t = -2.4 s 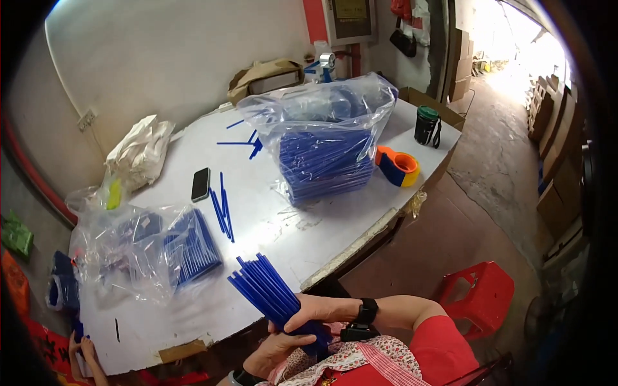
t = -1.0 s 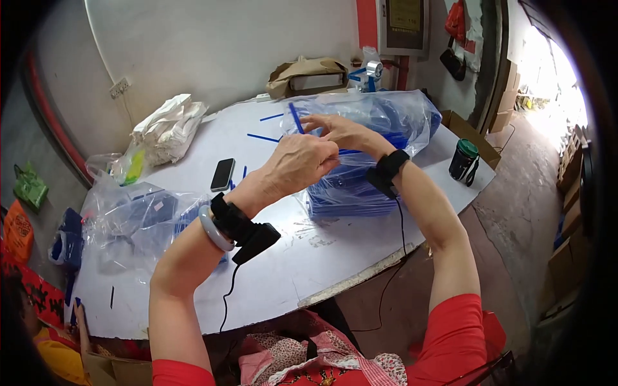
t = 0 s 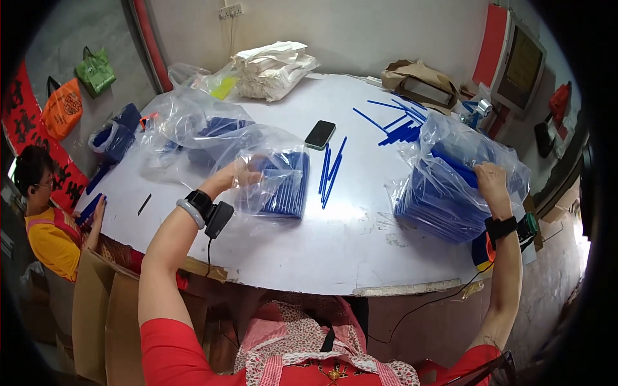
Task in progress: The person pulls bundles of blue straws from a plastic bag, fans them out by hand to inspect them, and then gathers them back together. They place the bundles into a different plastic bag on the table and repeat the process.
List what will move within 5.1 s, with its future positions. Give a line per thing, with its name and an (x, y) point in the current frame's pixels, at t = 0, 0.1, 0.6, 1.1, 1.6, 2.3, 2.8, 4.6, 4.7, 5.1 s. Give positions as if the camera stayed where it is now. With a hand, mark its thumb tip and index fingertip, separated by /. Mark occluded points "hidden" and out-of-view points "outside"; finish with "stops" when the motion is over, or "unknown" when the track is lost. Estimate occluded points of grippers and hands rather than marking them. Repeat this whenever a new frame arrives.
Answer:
bundle of blue straws: (458, 167) (454, 167) (480, 184) stops
bundle of blue straws: hidden hidden hidden (244, 127) (276, 254) (306, 317) (309, 312) stops
crumpled clear plastic bag of straws: (220, 150) (216, 148) (215, 151) (217, 149) (237, 165) stops
left hand: (257, 175)/(258, 175) (265, 163)/(265, 160) (259, 183)/(254, 176) (239, 150)/(236, 129) (286, 280)/(289, 260) (304, 331)/(309, 317) (294, 327)/(295, 313) stops
right hand: (480, 174)/(478, 168) (477, 177)/(475, 168) (472, 160)/(471, 145) (481, 207)/(480, 195) (338, 319)/(331, 297) (327, 322)/(319, 314) stops

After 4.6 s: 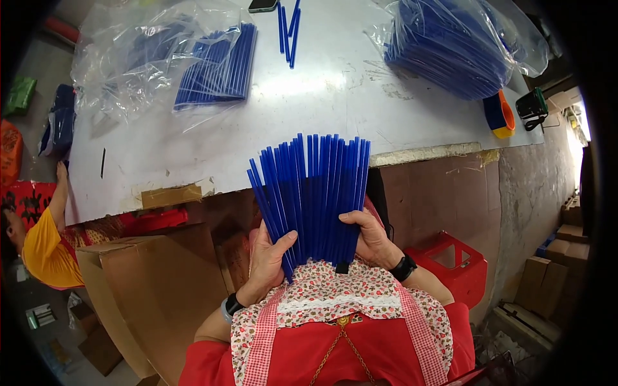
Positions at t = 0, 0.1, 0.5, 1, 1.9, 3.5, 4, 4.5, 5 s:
bundle of blue straws: (311, 201) (311, 201) (311, 201) (331, 198) (299, 196) (303, 194) (305, 194) (322, 232) (341, 194)
left hand: (295, 232)/(286, 208) (295, 231)/(286, 208) (299, 228)/(291, 208) (333, 240)/(333, 226) (292, 231)/(297, 217) (325, 235)/(320, 213) (303, 231)/(314, 218) (315, 216)/(344, 241) (304, 192)/(304, 182)

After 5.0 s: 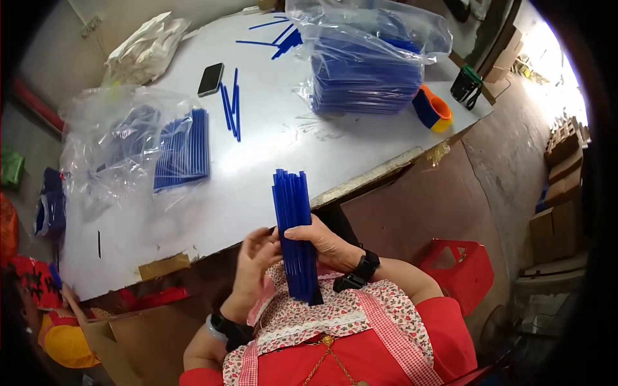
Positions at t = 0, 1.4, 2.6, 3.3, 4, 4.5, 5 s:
bundle of blue straws: (295, 234) (275, 248) (272, 242) (252, 182) (369, 37) (347, 34) (377, 40)
single blue straw: hidden hidden hidden hidden (334, 25) (336, 11) hidden
left hand: (267, 241)/(267, 234) (290, 274)/(287, 261) (277, 275)/(274, 260) (291, 188)/(285, 155) (375, 29)/(384, 39) (389, 25)/(396, 46) (125, 84)/(127, 67)
right hand: (286, 233)/(277, 226) (291, 257)/(280, 245) (296, 247)/(284, 237) (283, 190)/(264, 139) (386, 44)/(372, 19) (354, 18)/(341, 13) (409, 36)/(400, 23)

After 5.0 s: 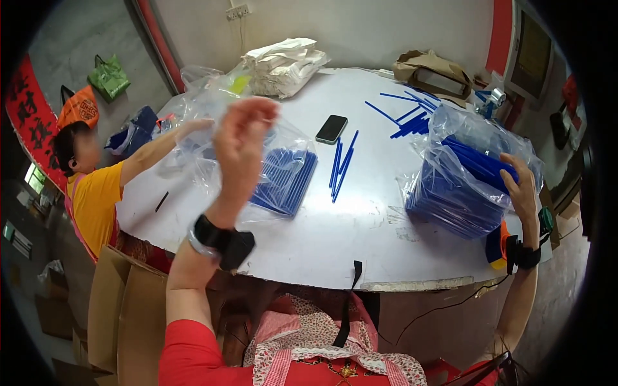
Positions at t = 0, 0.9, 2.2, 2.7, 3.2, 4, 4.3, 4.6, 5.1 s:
bundle of blue straws: hidden hidden (314, 276) (314, 313) (308, 308) stops
crumpled clear plastic bag of straws: (227, 150) (231, 153) (214, 136) stops
left hand: (261, 117)/(269, 104) (260, 180)/(263, 174) (322, 300)/(328, 283) (312, 327)/(318, 318) (298, 321)/(303, 314) (290, 323)/(295, 312) (288, 320)/(293, 310) (307, 328)/(311, 316) (289, 328)/(297, 314)
right hand: (506, 172)/(504, 156) (481, 205)/(479, 191) (348, 306)/(341, 288) (325, 310)/(319, 302) (328, 312)/(323, 303) (329, 314)/(323, 305) (331, 314)/(324, 306) (319, 316)/(313, 307) (329, 314)/(320, 304)

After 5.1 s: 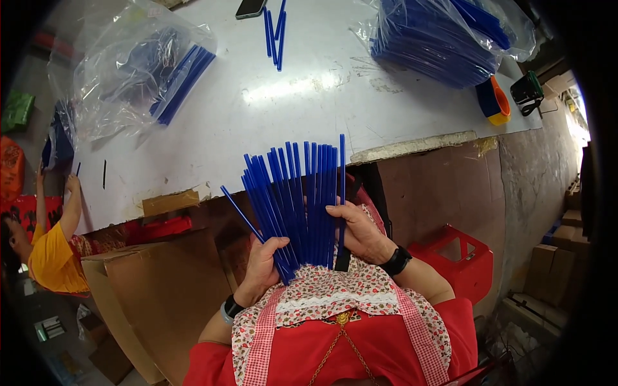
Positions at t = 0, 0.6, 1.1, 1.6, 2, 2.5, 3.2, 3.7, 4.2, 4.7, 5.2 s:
bundle of blue straws: (299, 208) (285, 208) (319, 184) (304, 194) (301, 199) (300, 197) (479, 6) (453, 3) (468, 6) stops
crumpled clear plastic bag of straws: (130, 71) (130, 71) (130, 71) (130, 71) (130, 71) (130, 71) (130, 71) (133, 67) (140, 77) (140, 81) (126, 59)
left hand: (288, 239)/(291, 218) (299, 245)/(304, 226) (295, 220)/(304, 207) (308, 234)/(311, 218) (299, 235)/(306, 221) (321, 241)/(324, 229) (229, 188)/(236, 175) (65, 82)/(64, 75) (176, 99)/(169, 92) (174, 104)/(166, 90) (132, 80)/(130, 69)
right hand: (328, 206)/(312, 197) (335, 201)/(333, 167) (303, 206)/(294, 189) (315, 197)/(305, 186) (322, 198)/(306, 189) (304, 210)/(284, 200) (499, 10)/outside (462, 16)/outside (498, 38)/(490, 15) (491, 64)/(486, 43) (490, 87)/(484, 69)

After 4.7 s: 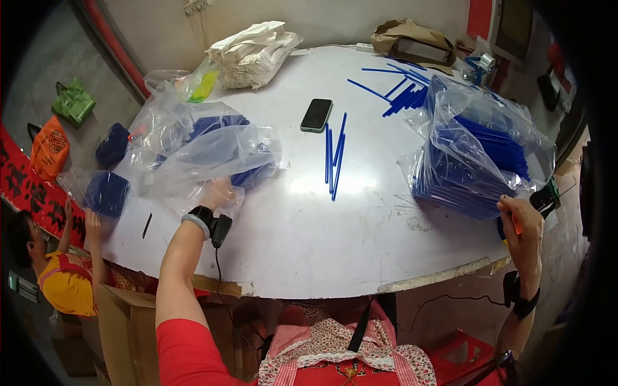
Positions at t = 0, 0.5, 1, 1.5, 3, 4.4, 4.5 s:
bundle of blue straws: hidden (222, 146) (164, 96) (331, 305) (321, 316) stops
crumpled clear plastic bag of straws: (205, 152) (199, 131) (218, 165) stops
left hand: (233, 192)/(228, 175) (202, 157)/(202, 144) (187, 114)/(189, 114) (341, 333)/(344, 313) (303, 338)/(315, 325) (302, 341)/(310, 325) (301, 340)/(310, 324)
right hand: (507, 213)/(505, 197) (497, 243)/(495, 233) (473, 271)/(472, 267) (345, 328)/(340, 308) (344, 327)/(337, 316) stops

